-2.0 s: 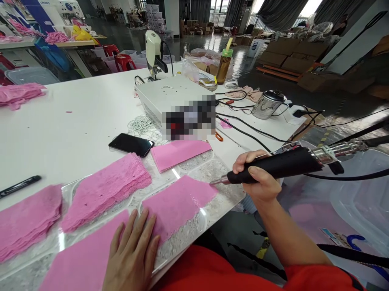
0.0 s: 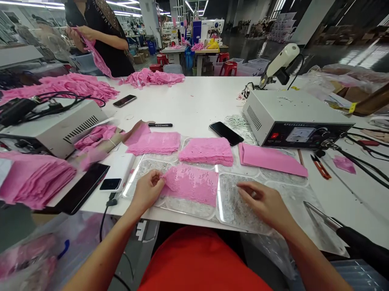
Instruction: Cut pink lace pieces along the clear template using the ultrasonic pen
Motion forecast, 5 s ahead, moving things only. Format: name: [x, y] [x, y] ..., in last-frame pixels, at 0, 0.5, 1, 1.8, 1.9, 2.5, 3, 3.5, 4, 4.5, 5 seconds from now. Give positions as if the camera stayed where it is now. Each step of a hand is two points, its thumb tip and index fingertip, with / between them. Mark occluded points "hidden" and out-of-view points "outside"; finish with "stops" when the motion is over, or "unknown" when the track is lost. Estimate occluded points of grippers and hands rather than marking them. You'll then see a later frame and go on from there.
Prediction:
pink lace piece with mesh lining: [191, 184] [188, 184] [184, 182] [184, 180] stops
left hand: [164, 178]/[163, 180] [156, 186]/[158, 185] [187, 200]/[190, 200] [200, 195]/[201, 201] [200, 193]/[200, 200] [199, 190]/[197, 198] [199, 192]/[197, 198] [199, 193]/[196, 199] [198, 193]/[195, 199] stops
right hand: [239, 188]/[236, 186] [212, 172]/[212, 175] [210, 203]/[207, 203] [211, 196]/[209, 200] [212, 195]/[210, 200] [207, 196]/[205, 195] [207, 195]/[205, 197] [204, 196]/[206, 201] [205, 196]/[207, 202] [203, 196]/[206, 201] [204, 195]/[206, 198]

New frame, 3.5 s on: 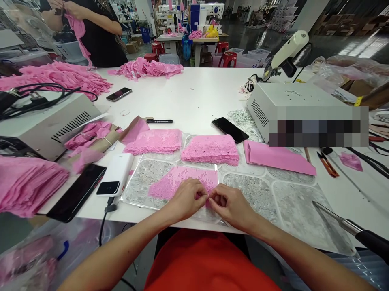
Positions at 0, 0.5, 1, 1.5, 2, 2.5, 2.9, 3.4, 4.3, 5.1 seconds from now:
pink lace piece with mesh lining: [187, 179] [187, 180] [187, 179] [186, 179] [186, 180] [191, 187] [187, 186] [165, 150] [153, 138] [153, 138]
left hand: [204, 195]/[202, 202] [204, 195]/[201, 202] [204, 195]/[201, 202] [203, 198]/[203, 202] [205, 203]/[212, 205] [163, 201]/[168, 192] [154, 195]/[161, 193] [135, 141]/[138, 146] [195, 151]/[197, 155] [188, 147]/[192, 153]
right hand: [210, 199]/[213, 204] [212, 199]/[215, 206] [210, 198]/[213, 204] [210, 198]/[213, 202] [226, 206]/[226, 211] [216, 206]/[210, 203] [211, 199]/[208, 204] [187, 136]/[192, 143] [205, 153]/[203, 155] [211, 148]/[210, 151]

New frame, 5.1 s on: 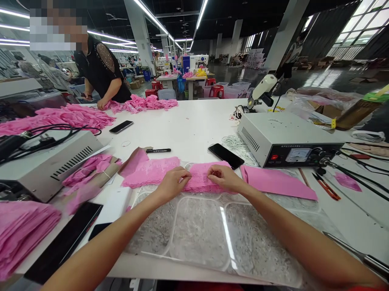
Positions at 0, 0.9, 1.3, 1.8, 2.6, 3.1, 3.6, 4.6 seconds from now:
pink lace piece: [204, 174] [204, 174] [204, 174] [204, 174] [204, 174] [205, 173] [196, 215] [189, 232]
left hand: [188, 178]/[192, 184] [203, 187]/[207, 185] [200, 188]/[204, 184] [196, 184]/[197, 182] [190, 183]/[191, 187] [189, 175]/[190, 179] [168, 216]/[170, 222] [161, 222]/[166, 223]
right hand: [211, 177]/[210, 181] [228, 181]/[225, 184] [247, 198]/[245, 205] [275, 232]/[263, 227] [230, 185]/[225, 182] [216, 181]/[214, 179] [220, 230]/[213, 236] [204, 183]/[209, 191]

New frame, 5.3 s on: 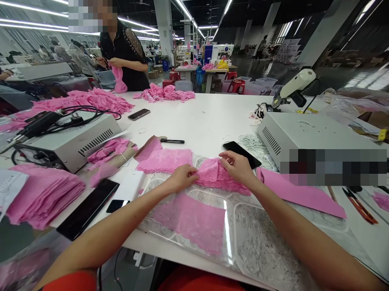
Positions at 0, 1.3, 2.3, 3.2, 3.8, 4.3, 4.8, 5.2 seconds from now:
pink lace piece: [211, 169] [218, 170] [293, 222] [291, 241] [295, 251] [288, 245] [285, 244] [281, 241]
left hand: [199, 177]/[196, 180] [209, 178]/[204, 171] [263, 215]/[265, 212] [261, 233]/[257, 235] [270, 260]/[277, 254] [252, 243]/[258, 248] [266, 213]/[266, 217] [272, 186]/[271, 177]
right hand: [221, 161]/[218, 162] [228, 161]/[228, 164] [330, 247]/[325, 259] [329, 268]/[335, 280] [335, 269]/[329, 263] [342, 264]/[333, 255] [347, 260]/[333, 250] [326, 216]/[315, 210]

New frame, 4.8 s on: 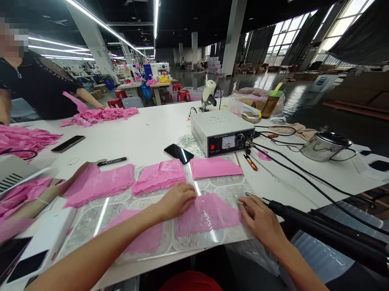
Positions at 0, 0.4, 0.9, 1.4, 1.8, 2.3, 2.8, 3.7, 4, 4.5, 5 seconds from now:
plain pink mesh piece: [215, 167] [215, 167] [215, 167] [213, 165] [213, 166] [213, 166] [212, 166] [208, 212] stops
left hand: [193, 197]/[195, 200] [201, 173]/[201, 166] [203, 174]/[203, 168] [200, 169]/[199, 167] [201, 174]/[200, 170] [202, 171]/[202, 166] [195, 172]/[194, 175] [185, 227]/[183, 236] stops
right hand: [241, 204]/[236, 202] [225, 180]/[222, 179] [223, 176]/[220, 176] [214, 173]/[213, 169] [215, 173]/[213, 171] [214, 173]/[212, 173] [223, 175]/[220, 176] [228, 226]/[218, 225] [220, 234]/[210, 231] [197, 241]/[188, 241] [197, 240]/[186, 239]

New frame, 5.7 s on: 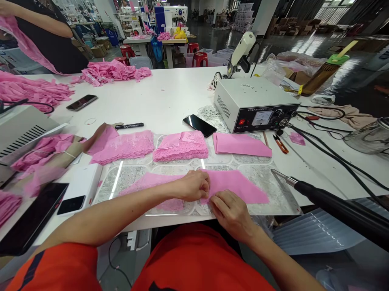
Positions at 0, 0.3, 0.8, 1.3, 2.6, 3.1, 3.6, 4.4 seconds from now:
plain pink mesh piece: [231, 185] [230, 185] [231, 183] [216, 183] [166, 190] [161, 193] [156, 193] [163, 194]
left hand: [204, 195]/[203, 199] [204, 194]/[203, 198] [208, 191]/[207, 195] [209, 187]/[207, 191] [153, 190]/[158, 182] [139, 194]/[148, 181] [130, 190]/[140, 179] [147, 204]/[158, 190]
right hand: [214, 199]/[211, 205] [213, 202]/[212, 208] [226, 193]/[224, 193] [234, 172]/[226, 170] [190, 199]/[189, 201] [181, 205]/[181, 210] [178, 203]/[181, 207] [179, 194]/[174, 189]

